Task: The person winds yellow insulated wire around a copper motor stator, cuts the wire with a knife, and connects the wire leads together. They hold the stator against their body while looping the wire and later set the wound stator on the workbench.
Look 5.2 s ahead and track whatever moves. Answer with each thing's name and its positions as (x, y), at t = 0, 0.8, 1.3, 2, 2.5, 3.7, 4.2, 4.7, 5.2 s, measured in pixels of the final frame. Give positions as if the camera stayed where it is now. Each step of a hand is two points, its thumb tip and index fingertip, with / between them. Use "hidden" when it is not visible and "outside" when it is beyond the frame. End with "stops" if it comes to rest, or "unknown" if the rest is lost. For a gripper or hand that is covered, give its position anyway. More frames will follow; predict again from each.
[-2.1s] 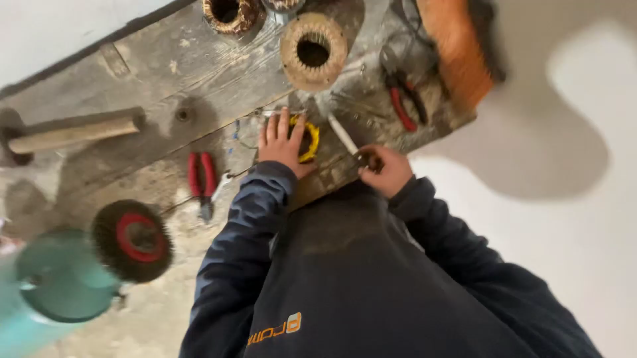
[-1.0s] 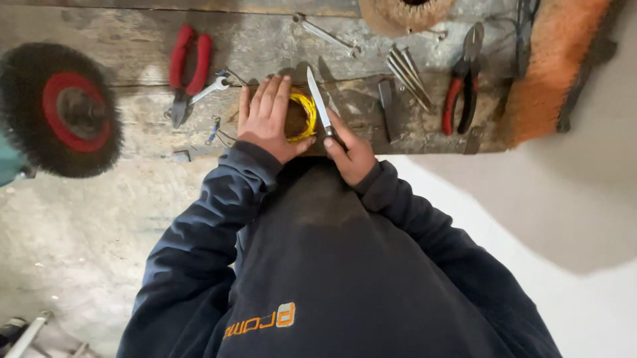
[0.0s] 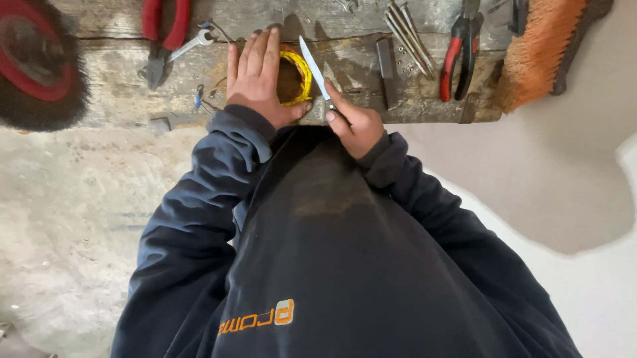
copper stator coil with yellow wire: (285, 77) (287, 78) (289, 77) (297, 87) (303, 155) (303, 164) (329, 168) (317, 172) (328, 170)
knife with dark handle: (320, 83) (324, 86) (320, 73) (369, 72) (383, 153) (357, 111) hidden hidden hidden
left hand: (306, 107)/(271, 27) (306, 108)/(277, 28) (306, 104)/(278, 27) (311, 119)/(286, 42) (312, 197)/(299, 116) (310, 196)/(294, 110) (323, 208)/(363, 118) (319, 208)/(342, 112) (325, 202)/(334, 165)
right hand: (330, 115)/(329, 82) (332, 120)/(333, 86) (329, 114)/(330, 79) (367, 106)/(376, 69) (387, 145)/(381, 141) (362, 117)/(364, 108) (377, 178)/(365, 163) (340, 165)/(345, 154) (369, 143)/(355, 143)

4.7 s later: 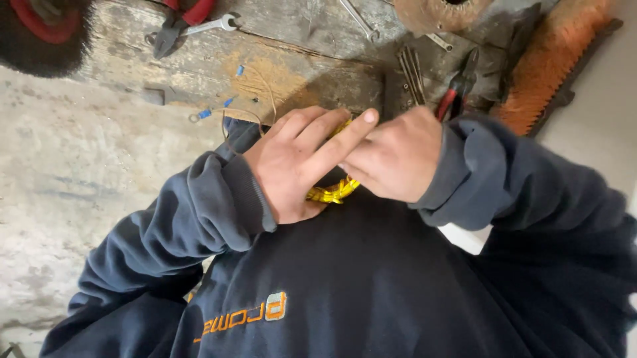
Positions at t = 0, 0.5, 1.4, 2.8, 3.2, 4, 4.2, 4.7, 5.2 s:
copper stator coil with yellow wire: (328, 167) (339, 167) (331, 158) (338, 164) (337, 158) (334, 157) (337, 159) (337, 161) (340, 174)
thin pale yellow binding string: hidden hidden hidden (336, 159) (334, 155) (321, 170) (326, 165) (328, 171) (385, 154)
left hand: (319, 204)/(368, 112) (328, 199)/(350, 161) (322, 194)/(335, 150) (328, 203)/(334, 153) (330, 197)/(330, 155) (327, 198)/(330, 163) (331, 202)/(340, 161) (334, 199)/(328, 167) (326, 207)/(343, 168)
right hand: (347, 165)/(353, 155) (370, 150)/(355, 148) (358, 162)/(361, 158) (353, 142)/(348, 137) (335, 171)/(323, 145) (337, 158)/(331, 161) (346, 170)/(317, 148) (367, 172)/(336, 163) (405, 153)/(408, 150)

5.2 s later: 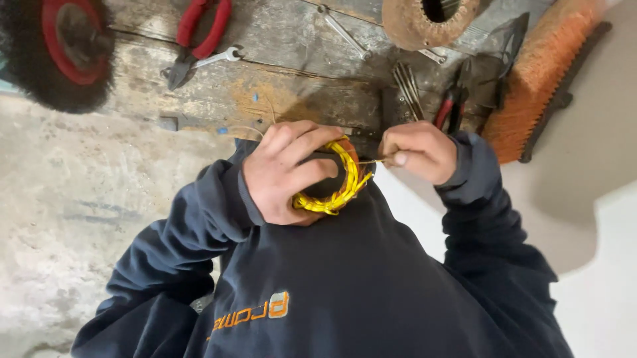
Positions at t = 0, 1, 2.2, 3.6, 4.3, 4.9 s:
copper stator coil with yellow wire: (330, 176) (329, 190) (328, 192) (322, 188) (319, 162) (320, 191)
thin pale yellow binding string: (374, 161) (306, 142) (370, 181) hidden hidden (370, 171)
left hand: (317, 208)/(333, 169) (321, 180)/(322, 183) (319, 230)/(343, 171) (308, 165)/(309, 181) (300, 167)/(309, 198) (296, 217)/(280, 198)
right hand: (392, 160)/(395, 157) (381, 126)/(370, 127) (400, 181)/(404, 193) (338, 192)/(332, 134) (336, 167)/(334, 162) (405, 154)/(388, 165)

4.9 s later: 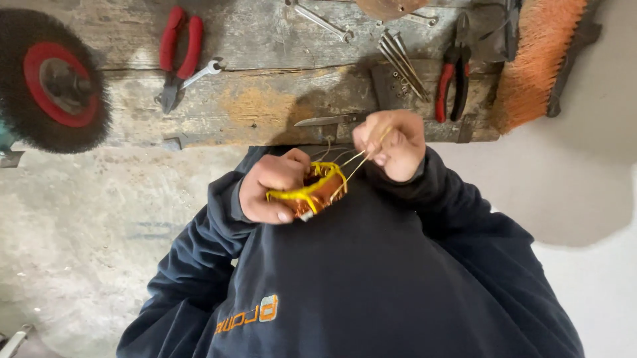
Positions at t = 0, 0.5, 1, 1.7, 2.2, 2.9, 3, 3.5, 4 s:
copper stator coil with yellow wire: (311, 191) (324, 200) (318, 194) (287, 148) (298, 172) (303, 159) (301, 163) (275, 123) (278, 129)
thin pale yellow binding string: (358, 162) (266, 153) (285, 159) (311, 167) (361, 123) (230, 57) (230, 60) (298, 139) (323, 132)
left hand: (285, 221)/(276, 204) (315, 231)/(310, 212) (311, 235)/(312, 187) (283, 168)/(305, 148) (287, 198)/(294, 180) (305, 187)/(298, 158) (306, 178)/(290, 153) (256, 125)/(270, 103) (275, 145)/(268, 132)
right hand: (389, 138)/(378, 152) (269, 134)/(273, 152) (278, 127)/(271, 142) (314, 162)/(316, 152) (472, 64)/(438, 85) (199, 93)/(223, 111) (195, 112)/(206, 117) (332, 141)/(332, 136) (342, 149)/(351, 167)

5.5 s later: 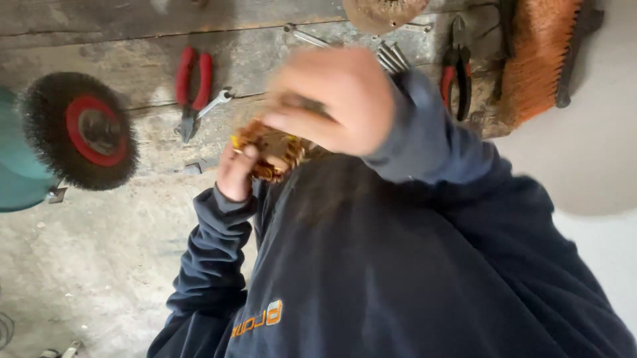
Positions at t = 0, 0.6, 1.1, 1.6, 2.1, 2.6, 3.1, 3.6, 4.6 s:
copper stator coil with yellow wire: (269, 151) (268, 130) (270, 160) (331, 184) (296, 155) (287, 134) (253, 140) (257, 132) (238, 119)
red and black handled pliers: (457, 66) (457, 66) (457, 66) (457, 66) (457, 66) (457, 66) (457, 66) (457, 66) (447, 48)
thin pale yellow binding string: hidden (304, 142) (366, 92) (299, 128) (211, 85) (316, 154) (403, 119) (426, 100) (228, 198)
left hand: (253, 149)/(264, 125) (254, 148)/(256, 118) (255, 179)/(261, 165) (310, 209)/(325, 187) (284, 169)/(288, 146) (268, 144)/(264, 123) (229, 149)/(233, 134) (266, 156)/(266, 137) (209, 257)/(234, 239)
right hand: (267, 119)/(278, 110) (308, 145)/(321, 134) outside/(479, 45) (202, 62)/(189, 80) (266, 77)/(265, 6) (317, 165)/(335, 155) (593, 99)/(560, 116) outside/(621, 116) (420, 74)/(450, 36)

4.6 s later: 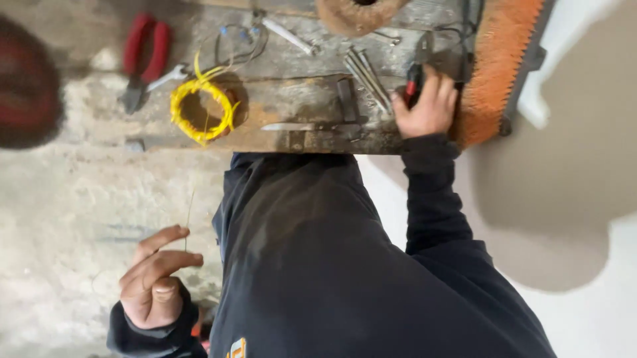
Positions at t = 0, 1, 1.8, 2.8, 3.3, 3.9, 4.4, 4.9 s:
red and black handled pliers: (420, 76) (274, 149) (280, 148) (279, 150) (280, 152) (283, 154) (288, 150) (273, 153)
thin pale yellow binding string: (190, 211) (194, 204) (205, 196) (216, 152) (215, 154) (226, 151) (233, 140) (217, 146)
left hand: (167, 283)/(193, 256) (183, 286)/(212, 255) (194, 250)/(208, 233) (231, 152)/(237, 154) (231, 155)/(236, 156) (235, 153)/(234, 160) (243, 148)/(238, 156) (223, 149)/(232, 154)
right hand: (394, 96)/(426, 67) (292, 175)/(258, 166) (285, 179)/(267, 167) (273, 179)/(257, 168) (276, 180)/(257, 165) (274, 179)/(267, 171) (275, 171)/(272, 158) (274, 183)/(254, 170)

